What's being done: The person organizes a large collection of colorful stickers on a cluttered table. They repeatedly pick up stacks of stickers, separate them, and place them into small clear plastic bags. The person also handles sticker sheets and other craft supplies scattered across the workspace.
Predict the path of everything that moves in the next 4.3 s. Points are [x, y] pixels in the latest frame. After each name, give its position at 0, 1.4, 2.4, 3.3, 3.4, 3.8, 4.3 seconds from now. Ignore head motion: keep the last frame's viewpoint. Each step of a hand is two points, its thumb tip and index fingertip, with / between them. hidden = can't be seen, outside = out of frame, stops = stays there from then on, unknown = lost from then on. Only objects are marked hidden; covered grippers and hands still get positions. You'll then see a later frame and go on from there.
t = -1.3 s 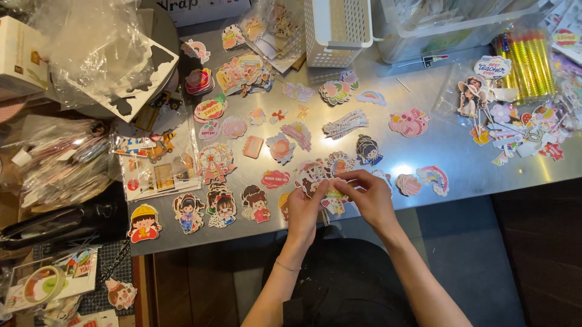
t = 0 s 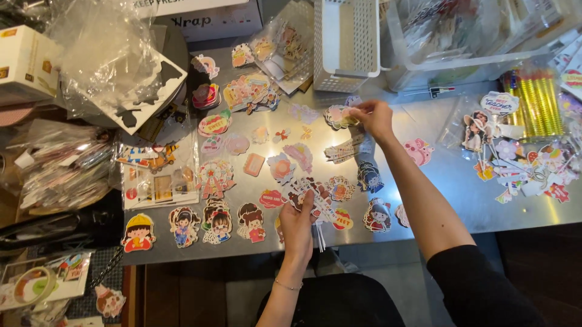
stack of assorted cartoon stickers: [306, 195] [291, 211] [268, 207] [293, 199] [287, 200] [299, 205] [307, 227]
white lettered banner sticker: [311, 196] [347, 148] [345, 153] stops
girl in red dress sticker: hidden [287, 208] [387, 218] [374, 218] stops
white paper strip: hidden hidden [269, 217] [361, 172] [406, 146] [465, 117] [469, 119]
pink and green flower sticker: hidden hidden hidden hidden hidden [306, 206] [333, 225]
left hand: [309, 194]/[310, 192] [296, 209]/[294, 206] [266, 207]/[268, 203] [292, 207]/[297, 203] [286, 209]/[291, 204] [308, 207]/[310, 211] [310, 221]/[316, 221]
right hand: [348, 113]/[362, 105] [359, 142]/[367, 143] [399, 213]/[407, 203] [368, 183]/[369, 180] [405, 153]/[407, 153] [464, 119]/[465, 118] [338, 230]/[340, 222]

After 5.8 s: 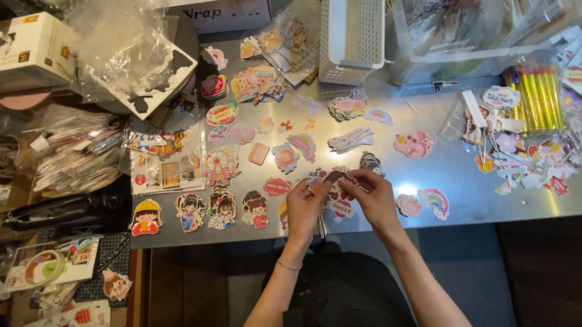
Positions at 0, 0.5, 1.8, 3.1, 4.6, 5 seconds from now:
stack of assorted cartoon stickers: [317, 183] [293, 190] [240, 198] [328, 206] [343, 176] [343, 176]
dark-haired girl in red sticker: [338, 183] [410, 199] [316, 208] [257, 205] stops
left hand: [327, 180]/[323, 179] [306, 189]/[297, 184] [247, 198]/[239, 190] [321, 206]/[325, 206] [307, 141]/[304, 145] [345, 147]/[344, 143]
right hand: [338, 182]/[345, 175] [414, 203]/[420, 196] [317, 205]/[320, 206] [340, 204]/[337, 199] [350, 122]/[351, 118] [469, 177]/[463, 172]

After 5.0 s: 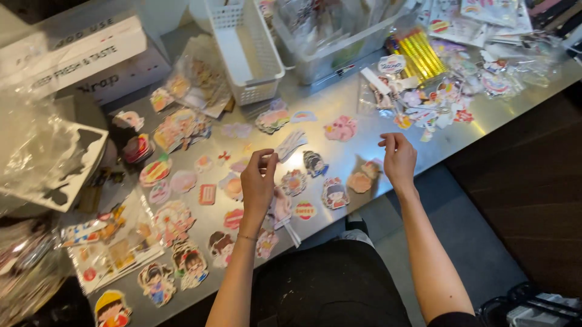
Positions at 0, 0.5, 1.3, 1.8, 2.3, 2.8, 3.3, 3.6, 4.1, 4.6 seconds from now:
white paper strip: [376, 81] [376, 81] [367, 65] [367, 74] stops
pile of loose colorful toppers: [435, 107] [435, 107] [428, 112] [421, 111] [424, 106] [428, 112] stops
clear bag of teacher toppers: [382, 89] [382, 89] [375, 71] [376, 81] stops
left hand: [276, 157]/[275, 153] [389, 116]/[381, 103] [390, 89]/[373, 74] [435, 123]/[432, 109] [449, 109]/[445, 95] [312, 91]/[299, 74] [176, 146]/[169, 142] [151, 148]/[150, 140] [190, 149]/[170, 133] [180, 114]/[173, 105]
right hand: [390, 139]/[384, 137] [435, 117]/[429, 114] [477, 101]/[475, 97] [447, 113]/[443, 109] [513, 63]/[510, 65] [372, 66]/[366, 74] [257, 115]/[251, 115] [239, 124]/[236, 128] [220, 133]/[215, 132] [209, 115]/[205, 110]

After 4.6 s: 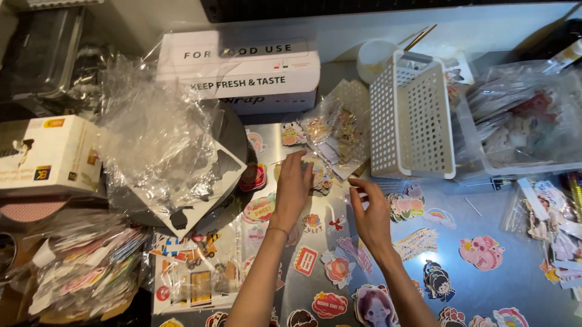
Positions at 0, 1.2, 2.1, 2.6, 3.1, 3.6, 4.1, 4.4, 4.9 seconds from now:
small clear bag of pink stickers: hidden hidden outside hidden hidden hidden hidden hidden [565, 274]
small bundle of birthday stickers: hidden [353, 136] [526, 277] outside outside outside outside outside outside
small clear plastic wrapper: hidden hidden [529, 279] outside outside outside outside outside outside
white birthday text banner sticker: hidden hidden [455, 257] [339, 272] outside outside outside [260, 315] [433, 210]
yellow happy birthday sticker: hidden hidden [512, 266] outside outside outside outside outside outside
left hand: [313, 166]/[308, 153] [361, 139]/[368, 129] [531, 280]/[506, 266] outside outside outside outside outside outside
right hand: [351, 189]/[349, 181] [413, 189]/[388, 176] outside [537, 265]/[562, 245] outside outside outside outside [472, 259]/[473, 252]

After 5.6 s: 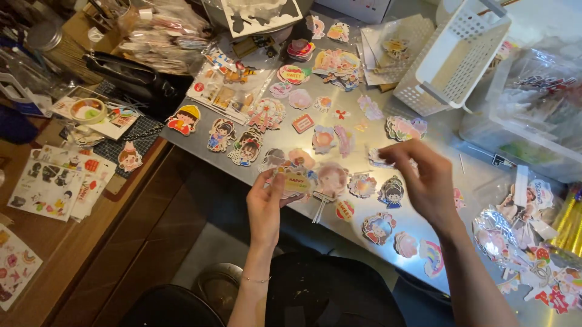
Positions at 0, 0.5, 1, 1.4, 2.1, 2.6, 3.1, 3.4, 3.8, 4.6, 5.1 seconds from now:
small bundle of birthday stickers: [294, 180] [286, 155] [302, 137] [302, 124] [303, 63] [301, 100] [320, 175] [313, 177] [289, 151] [288, 89] [294, 87]
small clear plastic wrapper: [300, 180] [308, 156] [326, 137] [322, 120] outside hidden hidden hidden hidden hidden hidden
yellow happy birthday sticker: [295, 183] [284, 158] [302, 141] [298, 125] [297, 59] [292, 95] [318, 175] [316, 178] [304, 152] [340, 47] [340, 47]
pale pink cartoon sticker: hidden hidden hidden hidden hidden hidden hidden hidden hidden [294, 95] [314, 94]
left hand: [282, 175]/[282, 169] [278, 150]/[279, 137] [301, 133]/[300, 128] [308, 121]/[297, 106] outside [302, 94]/[313, 99] [320, 166]/[326, 161] [316, 176]/[313, 164] [297, 150]/[298, 141] [289, 88]/[295, 85] [295, 87]/[302, 85]
right hand: [385, 150]/[381, 152] [322, 152]/[311, 155] [319, 144]/[314, 145] [307, 128]/[316, 135] [305, 68]/[308, 79] [300, 105]/[310, 108] [328, 175]/[335, 166] [325, 177]/[332, 170] [310, 155]/[318, 151] [355, 48]/[361, 45] [319, 92]/[326, 94]

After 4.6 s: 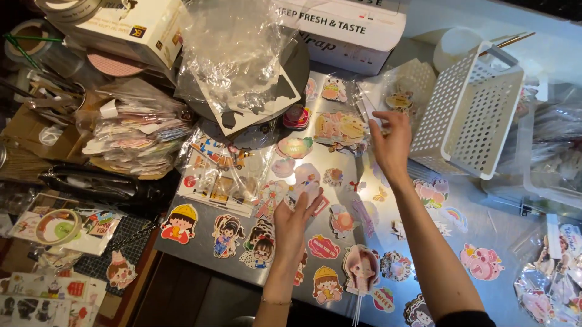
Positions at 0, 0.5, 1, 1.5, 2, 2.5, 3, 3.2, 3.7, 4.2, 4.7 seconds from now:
small bundle of birthday stickers: [303, 191] [312, 193] [303, 204] [316, 197] [300, 166] [316, 156] [315, 168] [305, 190] [286, 248] [339, 298] outside
pale pink cartoon sticker: [306, 187] [332, 188] [334, 196] [333, 186] [339, 125] [341, 135] [346, 118] [343, 122] stops
girl in blue dress sticker: hidden hidden [303, 204] [315, 197] [299, 165] [316, 156] [315, 167] [305, 190] [307, 242] [373, 302] [430, 269]
left hand: [306, 193]/[309, 181] [315, 195]/[320, 187] [326, 205]/[319, 192] [338, 206]/[324, 200] [302, 159]/[309, 159] [338, 151]/[330, 151] [307, 159]/[319, 160] [295, 187]/[308, 180] [315, 244]/[314, 245] [352, 300]/[358, 296] outside
right hand: [367, 124]/[372, 117] [341, 190]/[347, 189] [344, 197]/[343, 194] [335, 185]/[333, 181] [347, 125]/[349, 121] [347, 135]/[351, 131] [350, 115]/[357, 107] [351, 117]/[357, 108] [312, 236]/[313, 224] [384, 302]/[376, 292] [446, 268]/[450, 265]

